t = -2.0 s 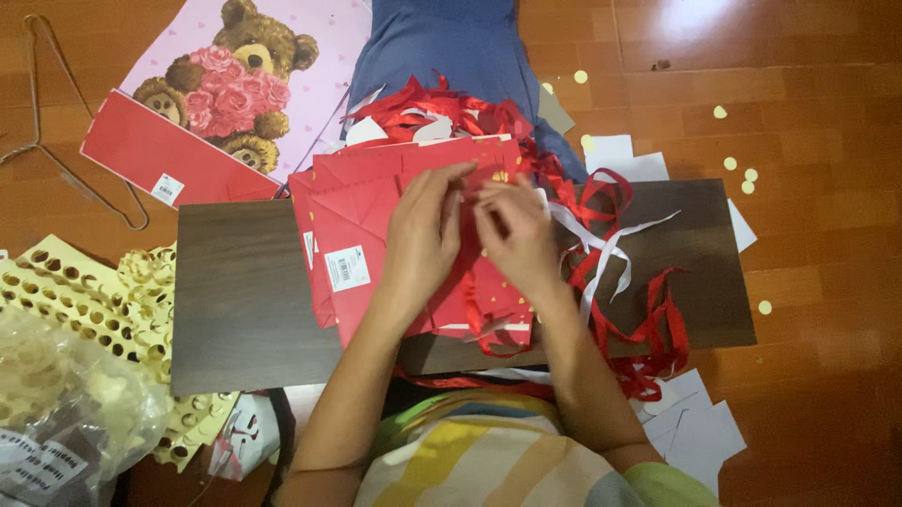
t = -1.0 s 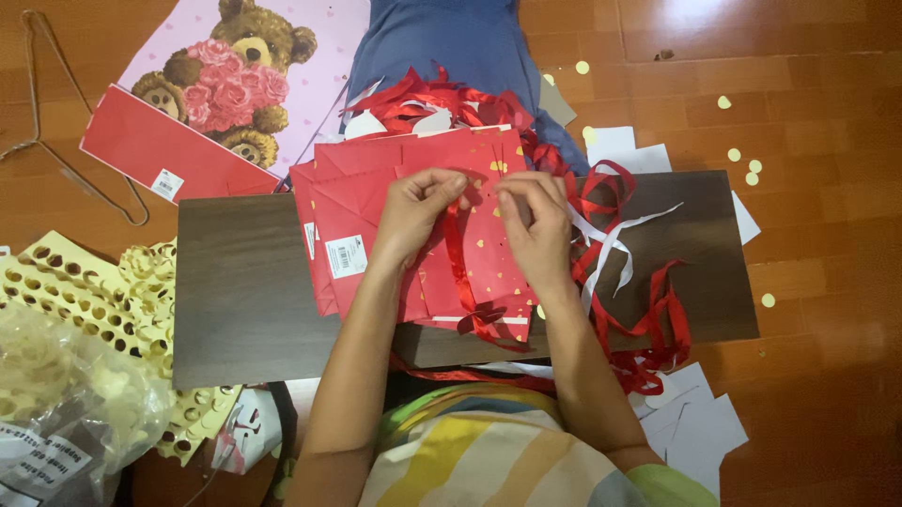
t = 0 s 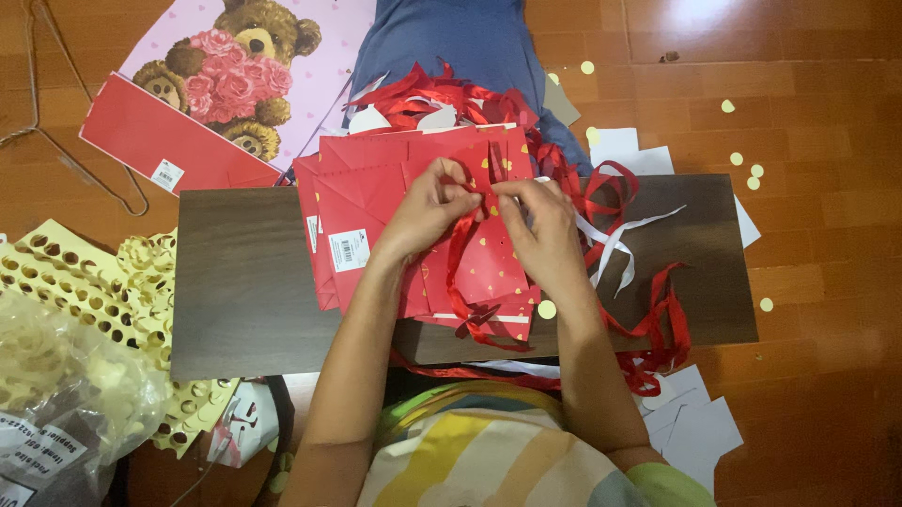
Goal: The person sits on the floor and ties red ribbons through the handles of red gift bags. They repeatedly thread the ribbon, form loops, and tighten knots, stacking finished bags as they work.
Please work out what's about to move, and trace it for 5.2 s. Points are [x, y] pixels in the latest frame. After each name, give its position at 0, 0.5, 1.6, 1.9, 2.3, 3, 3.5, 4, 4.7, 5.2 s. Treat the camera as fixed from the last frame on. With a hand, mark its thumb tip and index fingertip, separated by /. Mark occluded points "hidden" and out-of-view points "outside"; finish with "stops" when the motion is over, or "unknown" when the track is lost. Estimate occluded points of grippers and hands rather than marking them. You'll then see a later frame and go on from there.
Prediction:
red satin ribbon: [455, 268] [455, 268] [439, 264] [446, 259] [462, 244] [466, 226] [470, 240] [523, 215] [485, 218] [496, 228]
red and white heart-shaped tag: [476, 320] [476, 320] [425, 313] [427, 309] [441, 290] [446, 248] [453, 255] hidden hidden hidden
left hand: [475, 198]/[463, 183] [472, 189]/[466, 178] [475, 195]/[475, 185] [471, 189]/[476, 176] [469, 187]/[473, 174] [463, 186]/[465, 165] [472, 201]/[487, 197] [501, 254]/[505, 185] [465, 191]/[471, 157] [468, 227]/[503, 191]
right hand: [502, 200]/[498, 187] [491, 203]/[481, 184] [525, 181]/[540, 148] [493, 238]/[495, 217] [466, 292]/[454, 277] [519, 277]/[522, 274] [488, 269]/[492, 236] [546, 227]/[553, 213] [541, 263]/[506, 252] [524, 249]/[514, 229]

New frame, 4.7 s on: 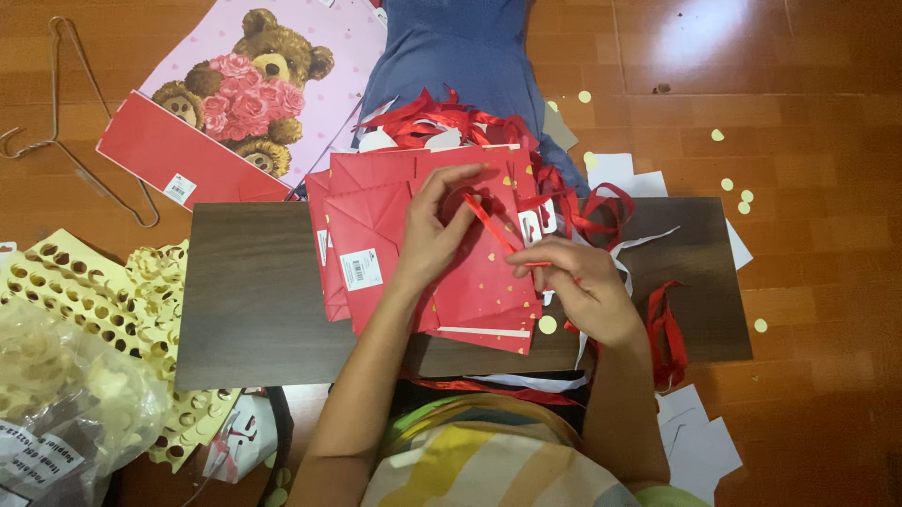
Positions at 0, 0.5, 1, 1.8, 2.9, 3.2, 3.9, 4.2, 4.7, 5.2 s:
red satin ribbon: [492, 227] [503, 237] [503, 219] [491, 213] [481, 241] [481, 240] [478, 250] [484, 246] [485, 249] [493, 250]
left hand: [472, 201]/[478, 169] [476, 234]/[511, 200] [509, 239]/[516, 224] [500, 253]/[504, 243] [496, 254]/[490, 235] [501, 256]/[492, 237] [458, 191]/[467, 203] [461, 191]/[469, 201] [469, 197]/[472, 201] [481, 265]/[493, 210]
right hand: [546, 271]/[512, 259] [528, 258]/[519, 238] [538, 250]/[531, 237] [548, 236]/[550, 233] [520, 246]/[515, 229] [516, 266]/[516, 253] [543, 266]/[541, 264] [567, 283]/[563, 285] [586, 280]/[575, 290] [589, 246]/[580, 259]

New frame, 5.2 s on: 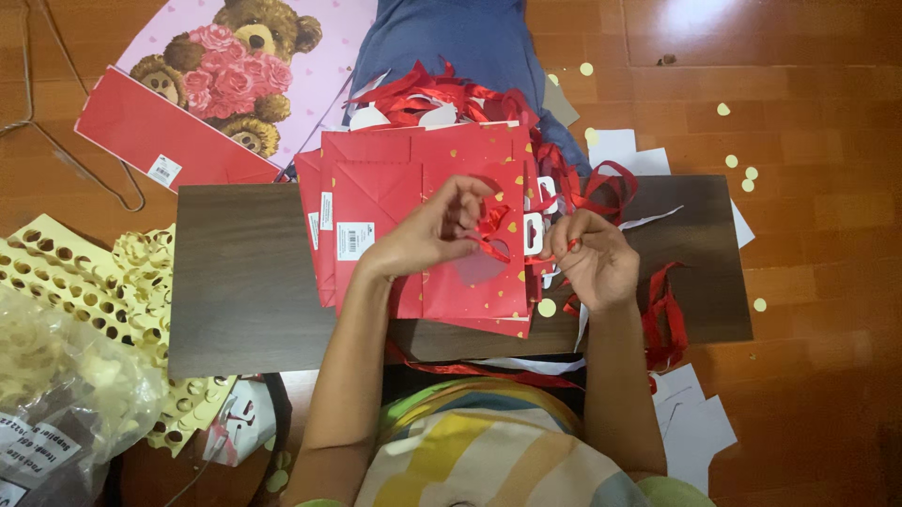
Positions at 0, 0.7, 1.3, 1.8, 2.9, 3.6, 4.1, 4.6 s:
red Valentine's gift bag with gold hearts: [430, 242] [432, 243] [437, 245] [431, 244] [416, 235] [412, 234] [400, 239] [392, 231]
red satin ribbon: [490, 237] [496, 231] [508, 231] [506, 229] [479, 227] [483, 221] [475, 200] [463, 168]
left hand: [479, 253]/[490, 196] [481, 256]/[503, 206] [503, 236]/[503, 212] [499, 238]/[505, 205] [489, 210]/[490, 183] [497, 244]/[501, 180] [490, 245]/[503, 183] [439, 243]/[442, 199]
right hand: [590, 232]/[580, 245] [625, 238]/[618, 255] [601, 219]/[599, 252] [533, 251]/[524, 238] [517, 261]/[510, 254] [512, 221]/[508, 190] [480, 262]/[465, 251] [542, 210]/[515, 182]

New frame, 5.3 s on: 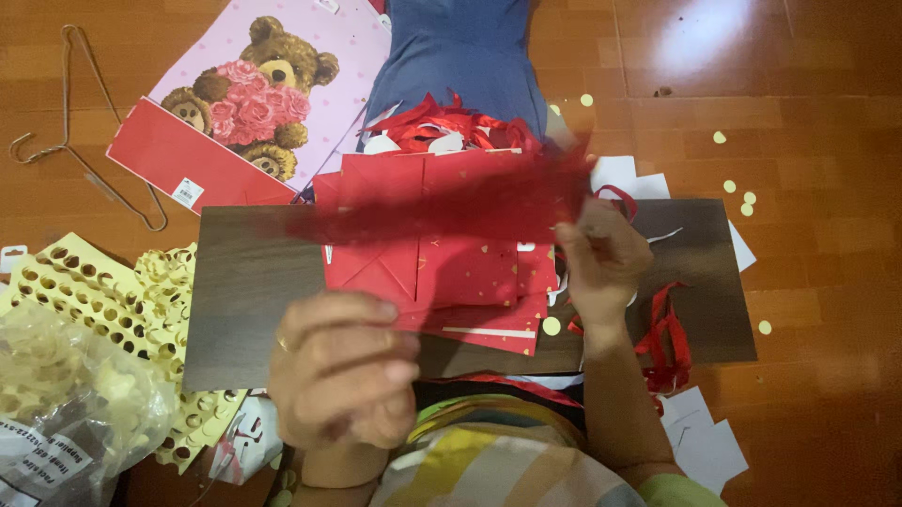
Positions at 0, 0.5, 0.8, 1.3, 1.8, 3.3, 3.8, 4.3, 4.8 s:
red Valentine's gift bag with gold hearts: [437, 204] [420, 225] stops
red satin ribbon: hidden hidden hidden hidden hidden [519, 199] [545, 184] stops
left hand: [423, 341]/[410, 344] [484, 204]/[491, 189] [504, 236]/[486, 187] [503, 243]/[481, 182] [492, 230]/[488, 204] [486, 230]/[482, 223] [479, 229]/[484, 223] [466, 228]/[470, 195] [473, 231]/[473, 197]
right hand: [563, 224]/[571, 243] [516, 235]/[509, 237] [531, 223]/[511, 216] [504, 237]/[502, 222] [592, 197]/[591, 184] [533, 218]/[544, 180] [490, 235]/[491, 223] [509, 212]/[515, 209] [506, 214]/[512, 210]

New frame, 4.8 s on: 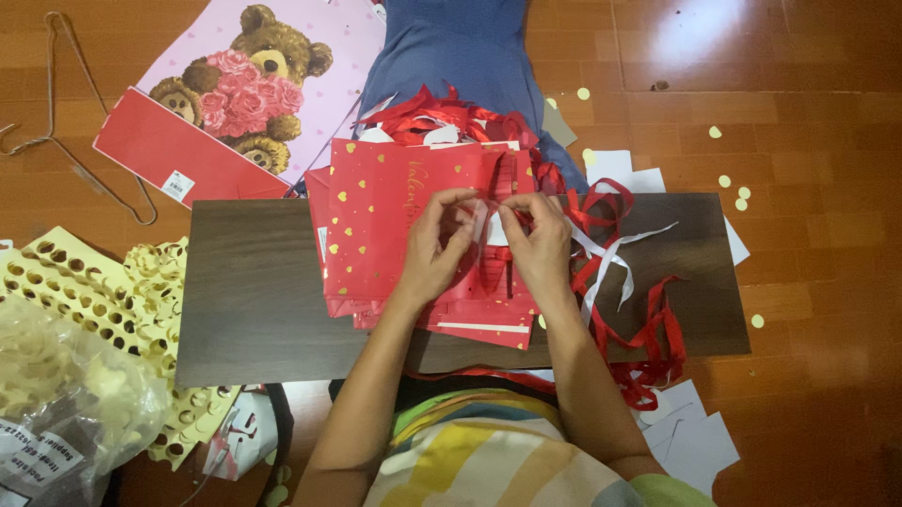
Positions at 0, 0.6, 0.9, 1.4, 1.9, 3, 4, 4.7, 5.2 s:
red satin ribbon: [543, 183] [491, 198] [474, 192] [454, 193] [458, 200] [473, 210] [467, 214] [477, 208] [478, 225]
left hand: [469, 228]/[470, 193] [483, 203]/[479, 200] [437, 184]/[440, 186] [388, 184]/[390, 175] [417, 195]/[417, 178] [488, 254]/[488, 246] [478, 265]/[476, 259] [483, 270]/[481, 249] [474, 229]/[467, 192]
right hand: [503, 210]/[509, 206] [512, 210]/[523, 175] [500, 215]/[499, 190] [500, 218]/[498, 187] [499, 219]/[486, 210] [524, 241]/[537, 215] [502, 260]/[499, 252] stops

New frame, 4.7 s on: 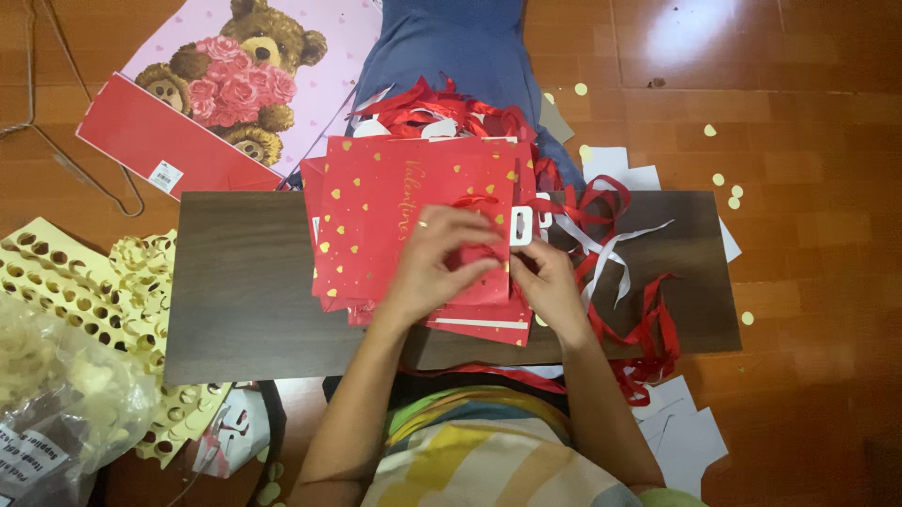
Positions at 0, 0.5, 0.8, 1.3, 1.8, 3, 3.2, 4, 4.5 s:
red Valentine's gift bag with gold hearts: [414, 221] [414, 223] [415, 222] [413, 224] [414, 223] [396, 219] [396, 217] [391, 224] [291, 252]
red satin ribbon: [476, 204] [478, 221] [477, 223] [483, 228] [531, 226] [496, 262] [498, 257] [475, 223] [364, 246]
left hand: [483, 268]/[483, 246] [474, 226]/[467, 188] [453, 209]/[456, 172] [458, 208]/[464, 182] [516, 265]/[497, 191] [471, 254]/[477, 197] [469, 249]/[475, 195] [471, 240]/[467, 205] [474, 265]/[486, 248]
right hand: [509, 258]/[503, 248] [507, 258]/[501, 247] [507, 257]/[501, 245] [553, 241]/[545, 240] [571, 229]/[561, 226] [512, 226]/[499, 212] [524, 235]/[506, 226] [493, 241]/[496, 217] [425, 286]/[417, 236]

